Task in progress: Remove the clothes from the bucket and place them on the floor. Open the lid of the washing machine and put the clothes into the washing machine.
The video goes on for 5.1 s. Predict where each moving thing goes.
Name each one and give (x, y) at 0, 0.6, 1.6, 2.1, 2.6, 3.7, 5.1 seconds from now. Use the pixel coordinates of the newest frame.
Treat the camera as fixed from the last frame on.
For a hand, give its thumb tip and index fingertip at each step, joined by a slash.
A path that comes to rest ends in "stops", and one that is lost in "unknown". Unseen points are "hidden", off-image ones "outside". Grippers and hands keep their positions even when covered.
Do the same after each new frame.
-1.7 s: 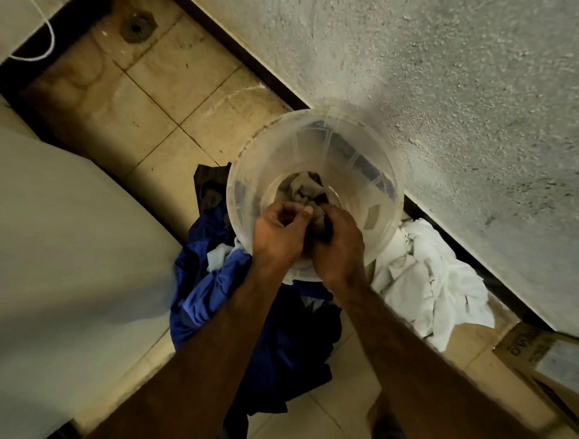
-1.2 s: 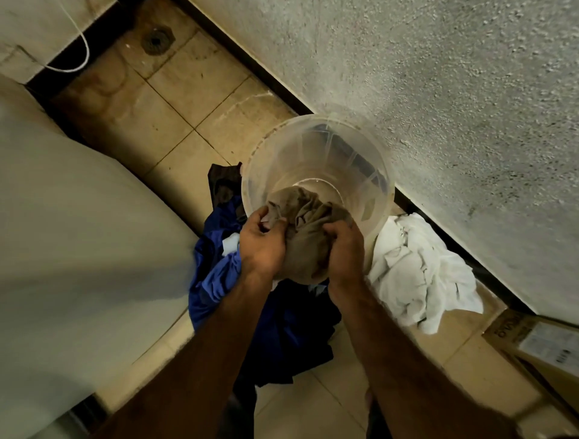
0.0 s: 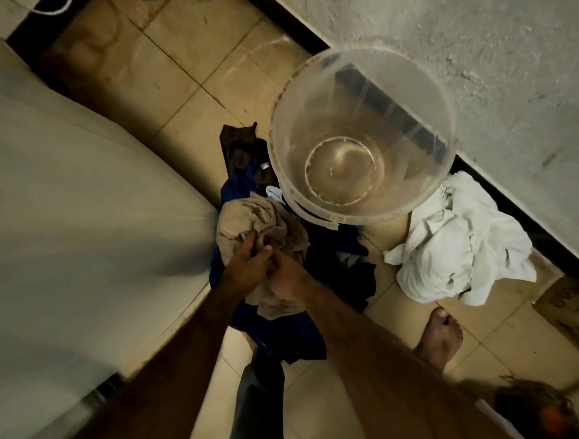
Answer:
beige garment: (262, 243) (244, 244) stops
left hand: (272, 242)/(256, 229) (271, 218)/(279, 219) unknown
right hand: (274, 264)/(270, 248) (283, 226)/(279, 221) unknown

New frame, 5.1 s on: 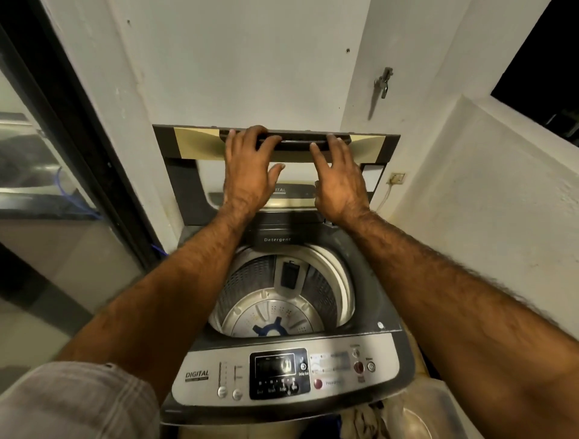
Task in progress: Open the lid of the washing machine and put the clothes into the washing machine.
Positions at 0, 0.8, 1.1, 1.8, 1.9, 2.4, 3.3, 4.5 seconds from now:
bundle of white clothes: hidden hidden outside outside outside outside outside (505, 282)
left hand: (282, 167)/(275, 142) (447, 348)/(447, 319) outside outside outside outside outside (523, 313)/(503, 288)
right hand: (322, 195)/(318, 147) (454, 350)/(460, 323) outside outside outside outside outside (555, 309)/(539, 298)

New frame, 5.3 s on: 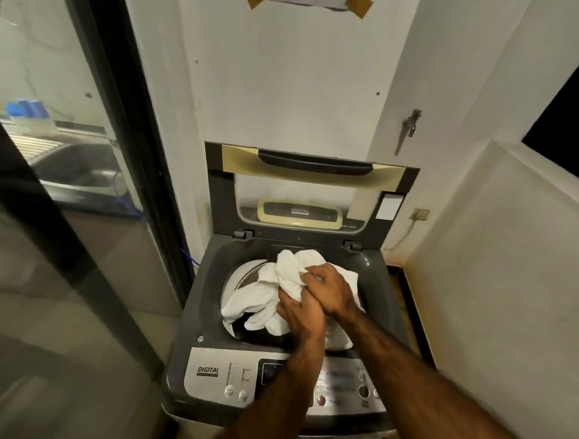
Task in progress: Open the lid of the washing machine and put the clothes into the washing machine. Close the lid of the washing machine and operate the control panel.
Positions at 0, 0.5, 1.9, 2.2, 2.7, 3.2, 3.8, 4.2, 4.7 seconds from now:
washing machine lid: (303, 195) (303, 195) (308, 230) (299, 274) (296, 282) stops
bundle of white clothes: (285, 291) (278, 327) (278, 327) (278, 327) hidden hidden hidden hidden hidden
left hand: (304, 287)/(286, 283) (300, 260)/(296, 260) (315, 237)/(312, 235) (308, 303)/(304, 306) (300, 324)/(294, 331) (301, 320)/(304, 321) (319, 324)/(317, 313) stops
right hand: (302, 273)/(301, 276) (312, 268)/(306, 267) (332, 242)/(329, 239) (324, 303)/(325, 307) (315, 325)/(315, 329) (316, 323)/(316, 321) (381, 425)/(380, 395) (384, 424)/(381, 396) (367, 426)/(363, 392)

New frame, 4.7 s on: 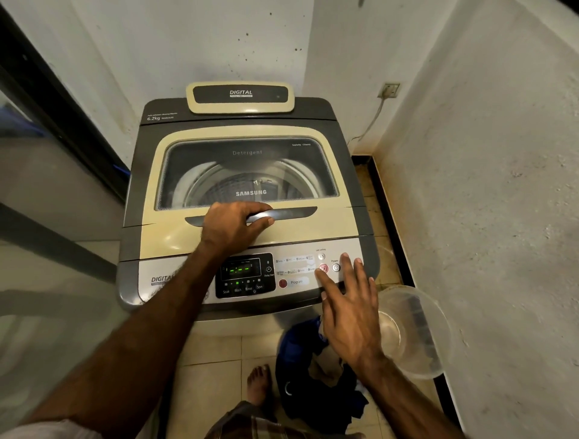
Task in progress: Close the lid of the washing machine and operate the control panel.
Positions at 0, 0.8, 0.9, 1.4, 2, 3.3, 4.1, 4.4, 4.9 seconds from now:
right hand: (327, 295)/(324, 269) (304, 303)/(302, 274) (292, 308)/(289, 277) (285, 310)/(288, 275) (282, 313)/(290, 276) (287, 303)/(285, 282) (308, 292)/(304, 273) (339, 284)/(338, 266) (339, 282)/(339, 261)

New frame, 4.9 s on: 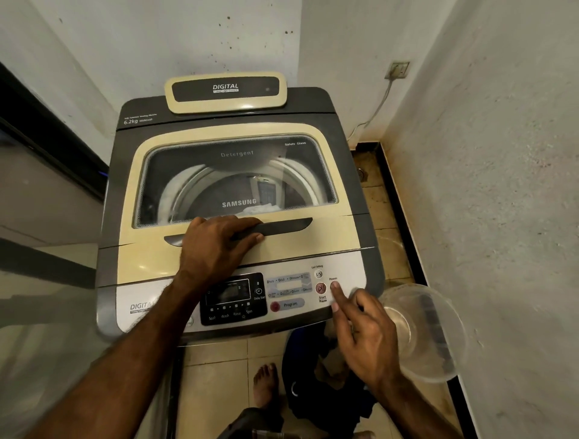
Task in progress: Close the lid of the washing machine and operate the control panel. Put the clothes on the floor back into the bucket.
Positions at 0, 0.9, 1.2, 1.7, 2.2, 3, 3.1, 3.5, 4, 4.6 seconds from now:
beige garment: (329, 364) (329, 364) (329, 364) (329, 364) (349, 343) (384, 336) (397, 341) (434, 342) (450, 332) (435, 334)
left hand: (261, 232)/(257, 218) (269, 238)/(264, 219) (349, 303)/(347, 285) (399, 373)/(391, 358) (361, 349)/(358, 328) (378, 344)/(384, 335) (390, 342)/(395, 336) (425, 332)/(411, 326) (432, 325)/(428, 333) (343, 342)/(339, 320)
right hand: (337, 304)/(338, 280) (340, 319)/(340, 296) (379, 333)/(375, 310) (423, 372)/(420, 368) (373, 353)/(372, 352) (404, 341)/(403, 343) (414, 340)/(412, 340) (435, 336)/(434, 337) (448, 339)/(440, 340) (394, 342)/(393, 346)

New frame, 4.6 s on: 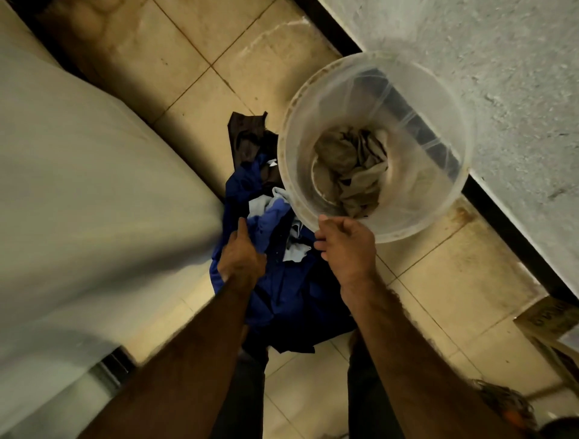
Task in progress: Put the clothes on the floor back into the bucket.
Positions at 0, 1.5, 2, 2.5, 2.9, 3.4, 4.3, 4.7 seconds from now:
blue garment with pale blue panels: (270, 222) (229, 278) (269, 257) (358, 196) (390, 171) (357, 168) stops
navy satin garment: (276, 294) (276, 294) (276, 294) (276, 294) (276, 294) (276, 294) (272, 329) (251, 347)
left hand: (263, 254)/(243, 224) (192, 244)/(212, 263) (266, 211)/(251, 204) (339, 140)/(355, 151) (362, 149)/(355, 168) (304, 238)/(300, 243) (271, 266)/(276, 262) (285, 268)/(253, 264)
right hand: (320, 217)/(319, 227) (271, 219)/(264, 229) (288, 211)/(288, 202) (396, 163)/(372, 156) (415, 147)/(392, 159) (347, 198)/(340, 204) (302, 251)/(306, 266) (298, 274)/(291, 280)

